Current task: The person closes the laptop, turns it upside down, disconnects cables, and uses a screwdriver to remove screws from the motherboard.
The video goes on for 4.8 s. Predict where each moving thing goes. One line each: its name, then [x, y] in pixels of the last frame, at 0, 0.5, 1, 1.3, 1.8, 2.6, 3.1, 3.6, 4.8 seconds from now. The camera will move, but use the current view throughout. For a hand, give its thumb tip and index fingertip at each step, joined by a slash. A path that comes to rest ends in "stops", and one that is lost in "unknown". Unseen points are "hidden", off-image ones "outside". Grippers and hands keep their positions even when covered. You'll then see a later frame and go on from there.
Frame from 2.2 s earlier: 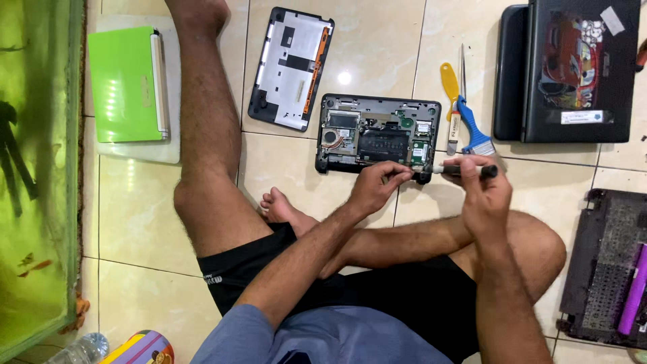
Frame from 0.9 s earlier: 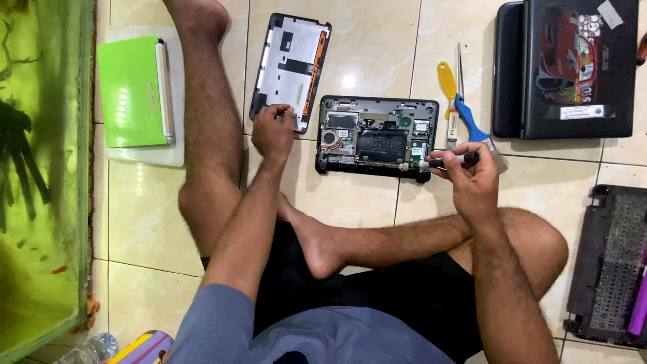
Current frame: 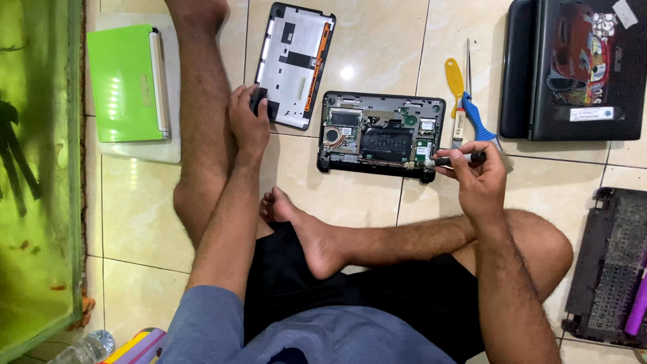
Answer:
black and silver precision screwdriver: [453, 160] [481, 150] [477, 151] [475, 152] [475, 152] [447, 156] [454, 159] [458, 157] [473, 126]
left hand: [264, 97]/[255, 86] [265, 107]/[257, 89] [272, 106]/[264, 95] [297, 111]/[291, 111] [288, 104]/[291, 110] [384, 157]/[388, 159] [386, 154]/[391, 155] [391, 159]/[396, 155] [405, 163]/[428, 130]
right hand: [457, 149]/[462, 149] [503, 141]/[508, 141] [495, 140]/[501, 140] [490, 139]/[498, 138] [491, 139]/[498, 139] [444, 151]/[469, 144] [451, 154]/[475, 147] [455, 152]/[475, 145] [473, 120]/[489, 115]

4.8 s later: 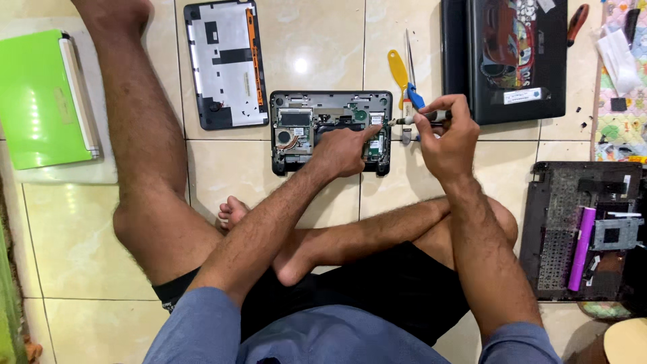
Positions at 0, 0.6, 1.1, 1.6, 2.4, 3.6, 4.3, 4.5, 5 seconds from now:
black and silver precision screwdriver: [419, 119] [412, 120] [413, 119] [414, 123] [403, 124] [376, 130] [380, 132] [376, 135] [405, 139]
left hand: [360, 160]/[379, 124] [355, 158]/[382, 131] [352, 158]/[366, 136] [362, 137]/[367, 126] [355, 137]/[375, 120] [330, 165]/[331, 158] [339, 137]/[338, 151] [335, 137]/[333, 146] [326, 128]/[333, 148]
right hand: [418, 113]/[432, 108] [411, 115]/[421, 108] [413, 113]/[424, 108] [414, 116]/[433, 109] [396, 120]/[404, 117] [373, 127]/[369, 107] [379, 133]/[372, 104] [371, 132]/[369, 114] [395, 137]/[423, 118]

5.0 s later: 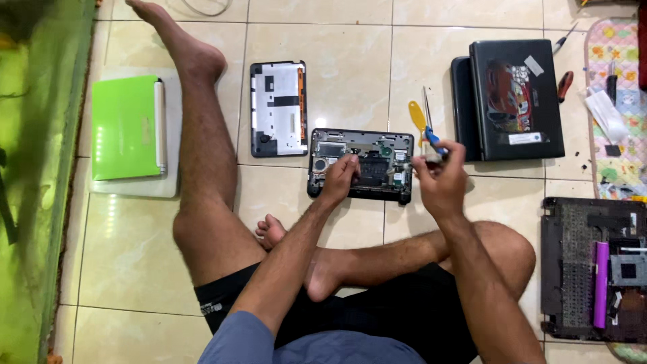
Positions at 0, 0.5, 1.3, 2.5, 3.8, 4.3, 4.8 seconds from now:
black and silver precision screwdriver: [425, 160] [446, 161] [447, 157] [424, 158] [410, 156] stops
left hand: [356, 155]/[360, 173] [397, 157]/[395, 157] [394, 152]/[392, 152] [396, 174]/[396, 172] stops
right hand: [416, 158]/[439, 143] [444, 154]/[467, 155] [444, 153]/[468, 155] [425, 154]/[434, 148] [408, 156]/[405, 136] [415, 155]/[407, 132] [416, 148]/[413, 141]

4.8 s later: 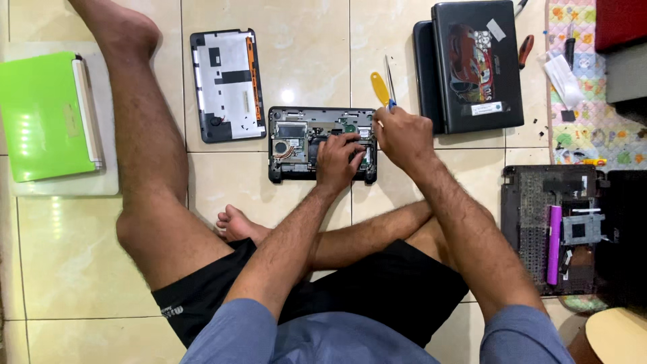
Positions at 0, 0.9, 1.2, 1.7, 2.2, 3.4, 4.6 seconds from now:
black and silver precision screwdriver: [376, 127] [347, 206] stops
left hand: [363, 153]/[362, 150] [366, 140]/[371, 136] [368, 140]/[370, 131] [372, 137]/[374, 131] [361, 140]/[367, 125] [371, 138]/[369, 136] [371, 138]/[368, 137]
right hand: [379, 123]/[376, 115] [372, 171]/[373, 155] [374, 142]/[374, 134] [373, 144]/[375, 136] [373, 142]/[373, 133] [375, 141]/[368, 130] [373, 136]/[374, 134]

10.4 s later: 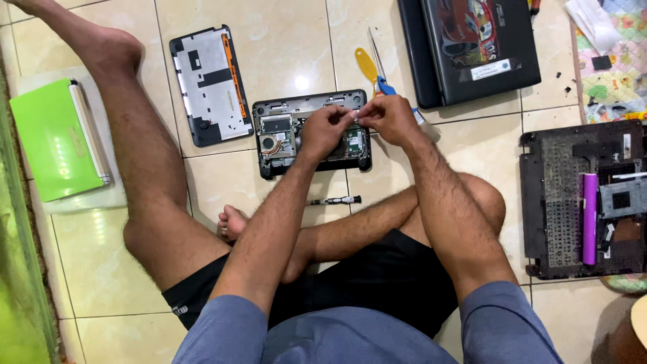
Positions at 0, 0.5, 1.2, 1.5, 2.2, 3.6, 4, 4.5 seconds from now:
left hand: [356, 117]/[353, 114] [349, 120]/[349, 119] [343, 123]/[344, 111] [345, 123]/[344, 111] [346, 122]/[345, 112] stops

